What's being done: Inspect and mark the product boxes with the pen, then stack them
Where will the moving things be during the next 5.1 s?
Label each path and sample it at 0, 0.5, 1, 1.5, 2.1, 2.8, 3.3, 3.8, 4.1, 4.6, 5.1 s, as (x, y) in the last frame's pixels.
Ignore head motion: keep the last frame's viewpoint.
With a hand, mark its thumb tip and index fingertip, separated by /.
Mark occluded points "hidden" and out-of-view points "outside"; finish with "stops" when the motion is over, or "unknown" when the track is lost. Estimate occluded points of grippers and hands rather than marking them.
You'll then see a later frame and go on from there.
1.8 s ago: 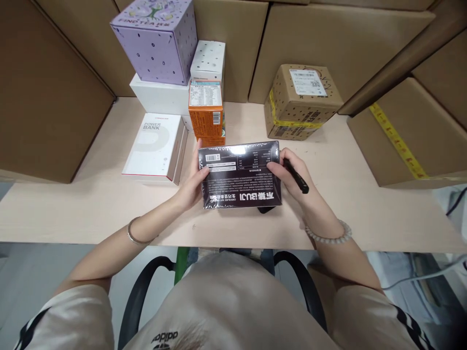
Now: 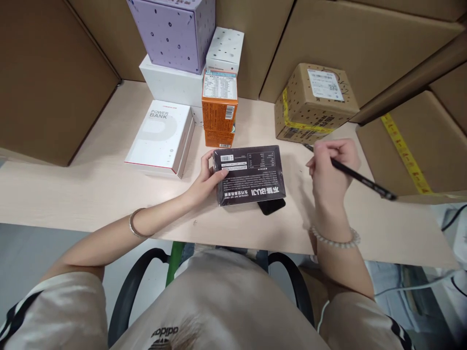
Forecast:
dark brown shrink-wrapped box: (249, 175) (247, 176) (245, 176) (234, 166) (226, 157) (236, 154) (237, 153) (238, 152) (236, 153) (235, 185) (239, 186)
black pen: (350, 172) (288, 165) (286, 168) (286, 158) stops
black smartphone: (271, 205) (271, 205) (271, 205) (267, 201) (271, 174) (262, 187) (267, 185) (263, 188) (262, 187) (282, 153) (273, 163)
left hand: (227, 169)/(217, 152) (223, 170)/(215, 151) (222, 169)/(215, 151) (205, 159)/(197, 142) (200, 153)/(190, 136) (218, 159)/(203, 138) (218, 158)/(203, 139) (218, 157)/(204, 137) (217, 158)/(203, 138) (207, 163)/(207, 152) (211, 163)/(215, 149)
right hand: (308, 145)/(310, 153) (291, 157)/(280, 146) (291, 158)/(279, 144) (256, 193)/(269, 182) (266, 189)/(279, 169) (253, 208)/(271, 170) (253, 211)/(275, 169) (252, 213)/(271, 172) (255, 210)/(269, 172) (273, 170)/(286, 150) (259, 179)/(257, 172)

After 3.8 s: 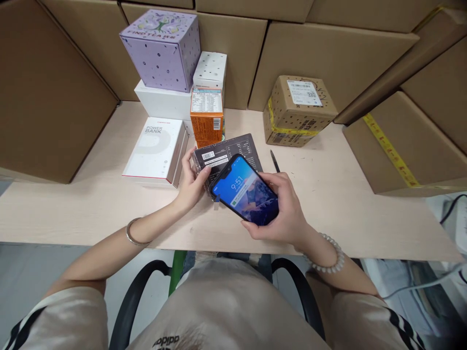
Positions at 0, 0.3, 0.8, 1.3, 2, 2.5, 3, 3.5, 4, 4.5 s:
dark brown shrink-wrapped box: (225, 159) (224, 160) (225, 190) (231, 191) (275, 148) (320, 86) (322, 75) stops
black smartphone: (245, 191) (245, 190) (270, 158) (261, 167) (245, 184) stops
orange and teal Binking box: (207, 110) (207, 110) (207, 110) (207, 110) (207, 110) (207, 110) (207, 110) (207, 110) (204, 113) (229, 177)
left hand: (210, 165)/(197, 148) (209, 166)/(196, 149) (199, 171)/(200, 161) (204, 171)/(208, 158) (200, 164)/(215, 157) (211, 170)/(218, 172) (213, 169)/(216, 175) (217, 174)/(217, 182) (207, 167)/(217, 182) (210, 181)/(215, 162)
right hand: (244, 216)/(256, 176) (247, 213)/(255, 176) (264, 174)/(276, 155) (253, 184)/(251, 177) (301, 145)/(291, 151) (354, 85)/(339, 99) (304, 105)/(318, 77) (278, 112)/(297, 74) (189, 129)/(207, 100) (236, 161)/(234, 151)

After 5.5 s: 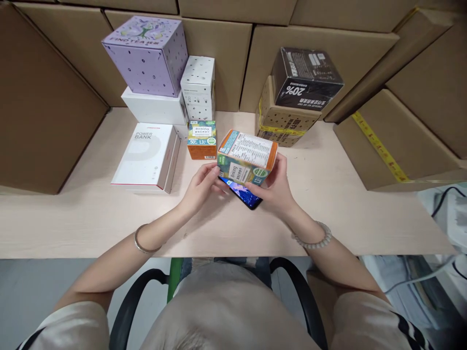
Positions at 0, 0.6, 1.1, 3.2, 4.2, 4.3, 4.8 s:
black pen: (270, 170) (270, 170) (270, 170) (267, 163) (291, 179) (293, 187) (298, 197)
orange and teal Binking box: (247, 158) (223, 172) (223, 178) (214, 185) (231, 197) (233, 200) (235, 202)
left hand: (219, 169)/(222, 167) (201, 160)/(225, 159) (214, 178)/(217, 153) (187, 162)/(215, 164) (228, 215)/(233, 187) (230, 217)/(236, 190) (233, 222)/(241, 195)
right hand: (242, 186)/(263, 153) (229, 204)/(242, 173) (240, 207)/(240, 158) (267, 168)/(270, 166) (288, 160)/(266, 170) (269, 184)/(268, 184) (244, 201)/(256, 202)

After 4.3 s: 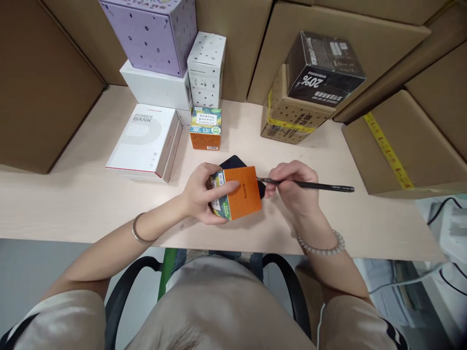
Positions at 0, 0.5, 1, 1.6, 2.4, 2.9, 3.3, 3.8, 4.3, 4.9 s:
black pen: (306, 185) (308, 195) (306, 193) (304, 190) (298, 166) (270, 165) (265, 165) (266, 159) stops
black smartphone: (236, 163) (236, 163) (236, 163) (236, 163) (236, 163) (236, 163) (236, 163) (245, 180) (266, 153) (264, 163)
orange and teal Binking box: (236, 193) (237, 197) (237, 196) (237, 194) (234, 177) (227, 163) (224, 162) (222, 159) (221, 152) (224, 157)
left hand: (231, 211)/(240, 184) (232, 216)/(244, 189) (233, 216)/(243, 189) (233, 215)/(245, 186) (234, 206)/(225, 169) (230, 190)/(216, 155) (228, 189)/(212, 154) (228, 183)/(211, 153) (228, 177)/(211, 145) (232, 182)/(213, 137)
right hand: (278, 180)/(274, 180) (247, 196)/(260, 198) (246, 196)/(259, 202) (246, 192)/(259, 199) (289, 160)/(282, 159) (288, 169)/(282, 166) (277, 175)/(272, 169) (243, 197)/(250, 175) (257, 178)/(280, 148) (256, 198)/(272, 153)

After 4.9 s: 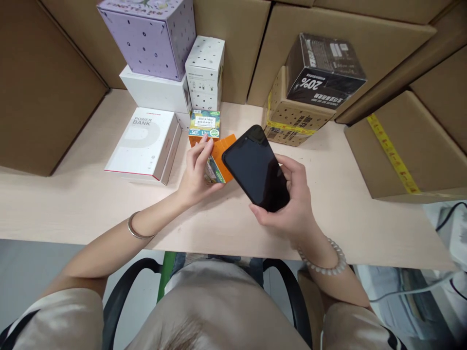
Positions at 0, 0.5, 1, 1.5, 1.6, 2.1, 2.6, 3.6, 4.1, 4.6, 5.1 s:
black smartphone: (256, 169) (256, 174) (256, 174) (262, 160) (255, 165) (245, 183) (243, 184) (239, 185) stops
orange and teal Binking box: (221, 160) (220, 158) (220, 157) (211, 161) (206, 161) (217, 167) (233, 174) (303, 144) stops
orange and teal Binking box: (204, 125) (204, 125) (204, 125) (204, 125) (204, 125) (204, 125) (204, 125) (204, 125) (200, 131) (203, 133) (212, 138)
left hand: (230, 186)/(209, 141) (229, 185)/(206, 140) (230, 185)/(206, 140) (217, 175)/(190, 136) (210, 176)/(184, 138) (221, 182)/(200, 143) (243, 199)/(221, 156) (208, 158)/(187, 130) (196, 136)/(195, 128) (202, 139)/(208, 134) (208, 149)/(202, 152)
right hand: (252, 202)/(269, 156) (248, 209)/(268, 159) (249, 206)/(267, 159) (256, 180)/(273, 156) (252, 183)/(266, 161) (239, 196)/(246, 174) (221, 204)/(255, 156) (287, 159)/(335, 133) (239, 160)/(241, 144) unknown

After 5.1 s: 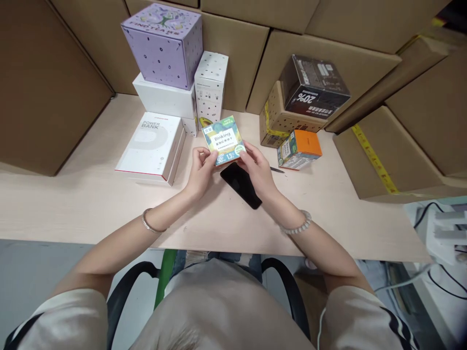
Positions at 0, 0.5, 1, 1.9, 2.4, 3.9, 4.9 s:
black pen: (275, 170) (275, 170) (275, 170) (275, 170) hidden (262, 164) (315, 185)
orange and teal Binking box: (223, 141) (239, 161) (243, 162) (250, 174) (250, 171) hidden (243, 170)
left hand: (214, 151)/(207, 155) (226, 172)/(220, 144) (232, 186)/(221, 145) (235, 197)/(237, 151) (230, 184)/(239, 157) unknown
right hand: (238, 150)/(236, 140) (243, 178)/(244, 157) (234, 190)/(257, 154) (259, 165)/(247, 165) (250, 177)/(257, 158) (273, 173)/(273, 170) (276, 164)/(281, 168)

